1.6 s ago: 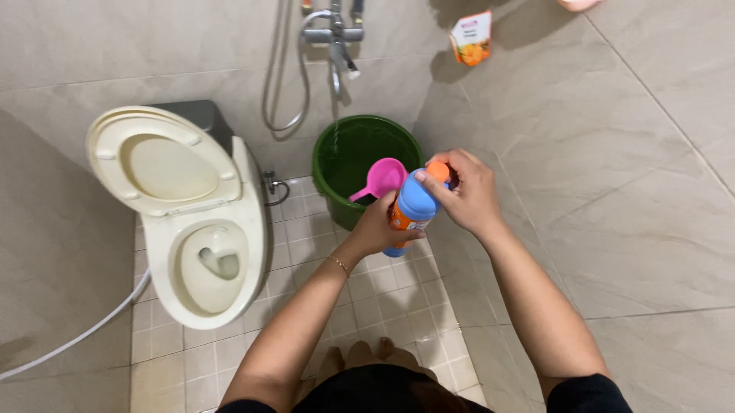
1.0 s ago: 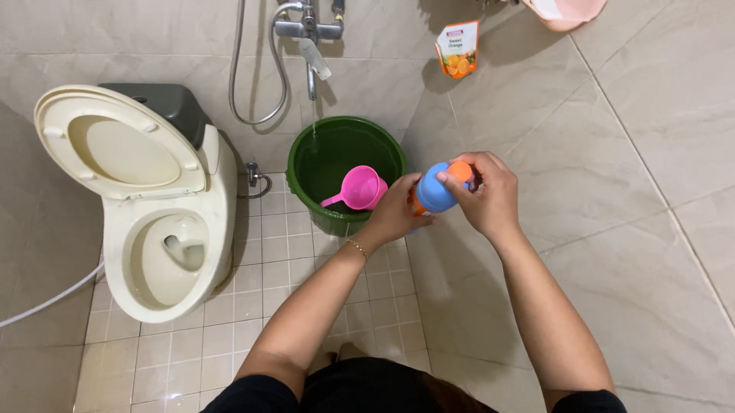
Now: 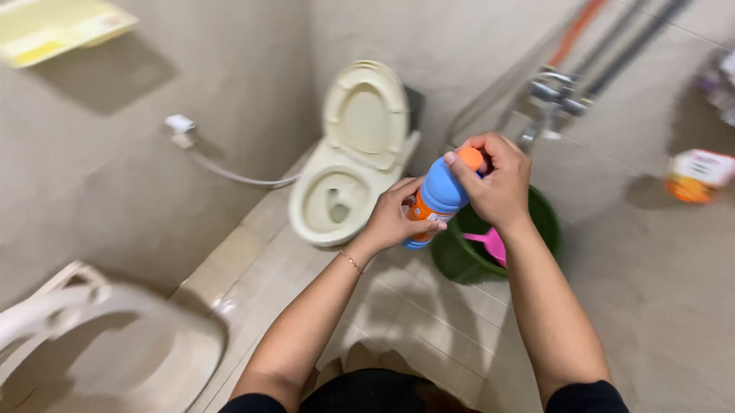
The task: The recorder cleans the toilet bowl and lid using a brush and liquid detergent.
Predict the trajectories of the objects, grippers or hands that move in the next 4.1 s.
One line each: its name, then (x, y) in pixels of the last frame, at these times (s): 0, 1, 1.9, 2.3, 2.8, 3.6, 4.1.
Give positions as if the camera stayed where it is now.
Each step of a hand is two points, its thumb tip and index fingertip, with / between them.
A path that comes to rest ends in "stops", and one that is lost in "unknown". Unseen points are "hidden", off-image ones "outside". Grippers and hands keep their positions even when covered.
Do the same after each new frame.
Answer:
blue detergent bottle with orange cap: (436, 198) outside hidden hidden hidden outside outside
left hand: (443, 227)/(433, 175) outside unknown
right hand: (450, 155)/(466, 151) outside unknown

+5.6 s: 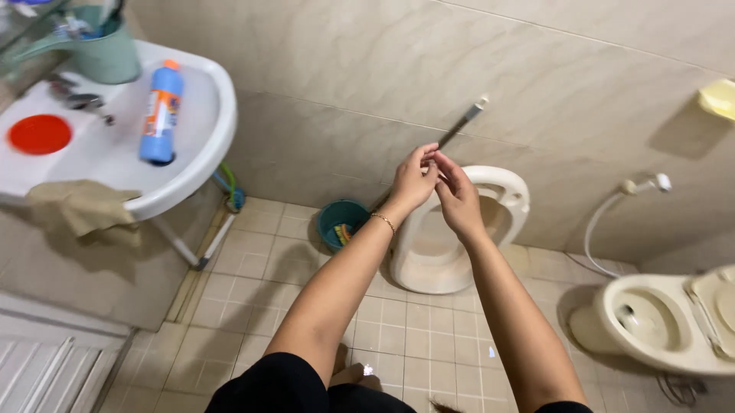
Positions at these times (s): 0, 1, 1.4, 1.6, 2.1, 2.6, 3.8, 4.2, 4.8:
teal dipper holding toiletries: (103, 48) (103, 48) (166, 56) (148, 47) (159, 76) (179, 93) (170, 93) stops
blue and white scrub brush: hidden hidden hidden (179, 60) (205, 96) hidden (221, 110) (205, 80) (230, 78)
left hand: (434, 164)/(435, 146) (143, 111)/(129, 91) (147, 116)/(137, 98) (158, 110)/(149, 96) (207, 124)/(210, 131) (221, 141)/(219, 150) (218, 142)/(216, 152) (213, 136)/(214, 144) (216, 140)/(215, 151)
right hand: (437, 182)/(437, 154) (182, 91)/(183, 73) (184, 57)/(185, 68) (201, 65)/(194, 68) (223, 96)/(228, 95) (221, 86)/(211, 76) (223, 122)/(229, 111) (209, 75)/(213, 63) (236, 91)/(236, 62)

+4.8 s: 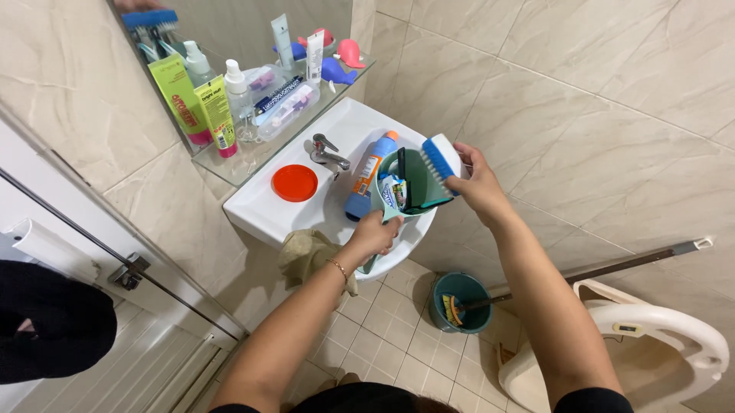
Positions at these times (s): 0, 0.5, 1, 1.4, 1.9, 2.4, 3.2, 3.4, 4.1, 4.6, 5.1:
teal dipper holding toiletries: (409, 184) (387, 211) (368, 217) (351, 213) (353, 215) (356, 226) (356, 226) hidden hidden hidden hidden
blue and white scrub brush: (442, 164) (420, 196) (419, 199) (414, 198) (403, 203) (410, 214) (684, 386) outside outside outside outside
left hand: (402, 218)/(395, 228) (395, 235)/(393, 248) (382, 244)/(383, 251) (377, 239)/(367, 236) (387, 251)/(361, 234) (397, 227)/(385, 213) (643, 374)/(659, 351) outside outside outside outside
right hand: (446, 181)/(453, 148) (420, 202)/(420, 189) (422, 200)/(421, 196) (417, 200)/(418, 193) (411, 202)/(403, 205) (426, 216)/(409, 215) (661, 397)/(720, 393) outside outside outside outside

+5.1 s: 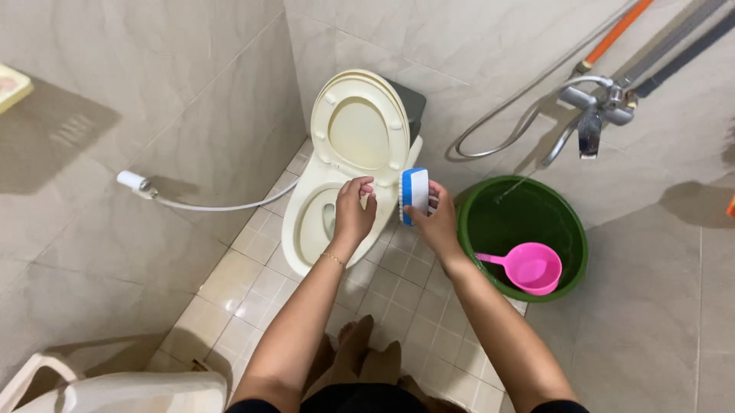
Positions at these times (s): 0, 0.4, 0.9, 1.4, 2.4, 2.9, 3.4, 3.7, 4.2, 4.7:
blue and white scrub brush: (415, 195) (424, 134) (400, 64) (414, 67) (400, 67) (415, 59) (422, 63) (419, 50) (414, 58) (407, 74)
left hand: (372, 193)/(371, 175) (395, 136)/(392, 123) (389, 123)/(385, 112) (380, 124)/(378, 112) (381, 129)/(379, 110) (377, 136)/(373, 112) (380, 131)/(373, 97) stops
right hand: (406, 207)/(427, 179) (419, 144)/(436, 123) (401, 83)/(400, 47) (413, 83)/(418, 51) (410, 82)/(395, 68) (425, 68)/(409, 55) (432, 76)/(417, 60) (427, 59)/(414, 48) (419, 65)/(410, 53) (413, 84)/(405, 68)

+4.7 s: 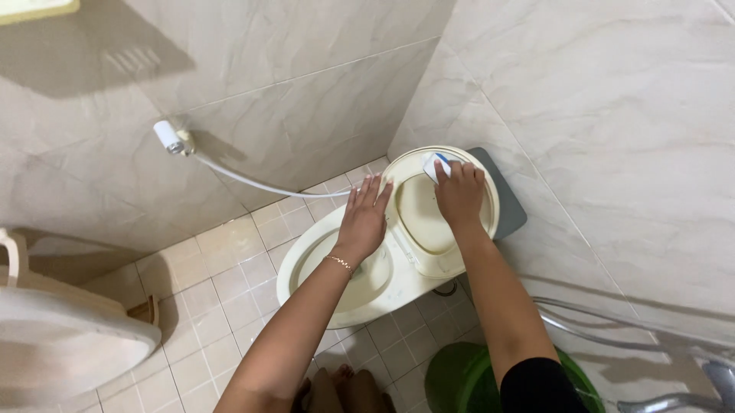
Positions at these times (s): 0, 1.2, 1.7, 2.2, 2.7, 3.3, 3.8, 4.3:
blue and white scrub brush: (439, 168) (443, 184) (444, 176) (421, 172) (371, 176) (397, 178) (398, 193) (349, 208)
left hand: (378, 216)/(389, 181) (369, 210)/(390, 186) (370, 215)/(390, 185) (363, 211)/(376, 184) (331, 174)/(345, 144) (327, 187)/(341, 151) (323, 181)/(342, 149) (338, 183)/(358, 153)
right hand: (441, 180)/(440, 161) (427, 194)/(456, 179) (431, 189)/(450, 170) (410, 189)/(422, 168) (368, 196)/(367, 177) (391, 200)/(392, 178) (401, 216)/(404, 204) (346, 220)/(344, 201)

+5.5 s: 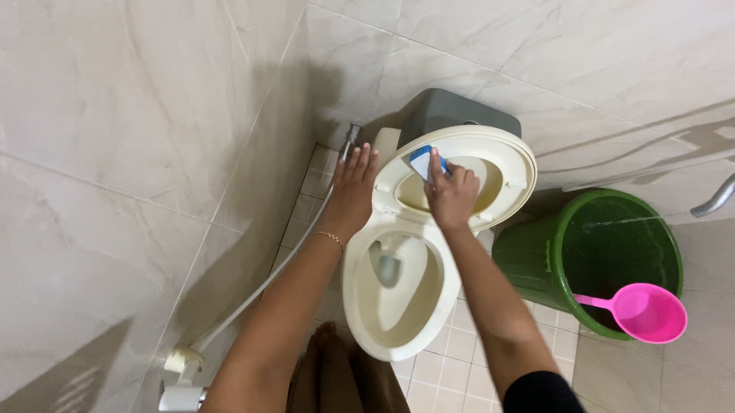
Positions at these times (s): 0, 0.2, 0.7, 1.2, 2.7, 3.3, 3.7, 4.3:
blue and white scrub brush: (428, 164) (443, 160) (407, 163) (385, 188) (384, 190) (420, 177) (413, 169) (472, 187)
left hand: (361, 182)/(374, 149) (356, 183)/(370, 150) (358, 175)/(369, 147) (367, 182)/(375, 157) (358, 181)/(376, 154) (364, 188)/(381, 162) (391, 168)/(374, 173) (382, 147)/(365, 169)
right hand: (430, 178)/(434, 147) (431, 179)/(445, 145) (410, 182)/(410, 153) (393, 202)/(377, 182) (370, 207)/(394, 172) (410, 193)/(427, 168) (413, 182)/(429, 158) (447, 190)/(483, 175)

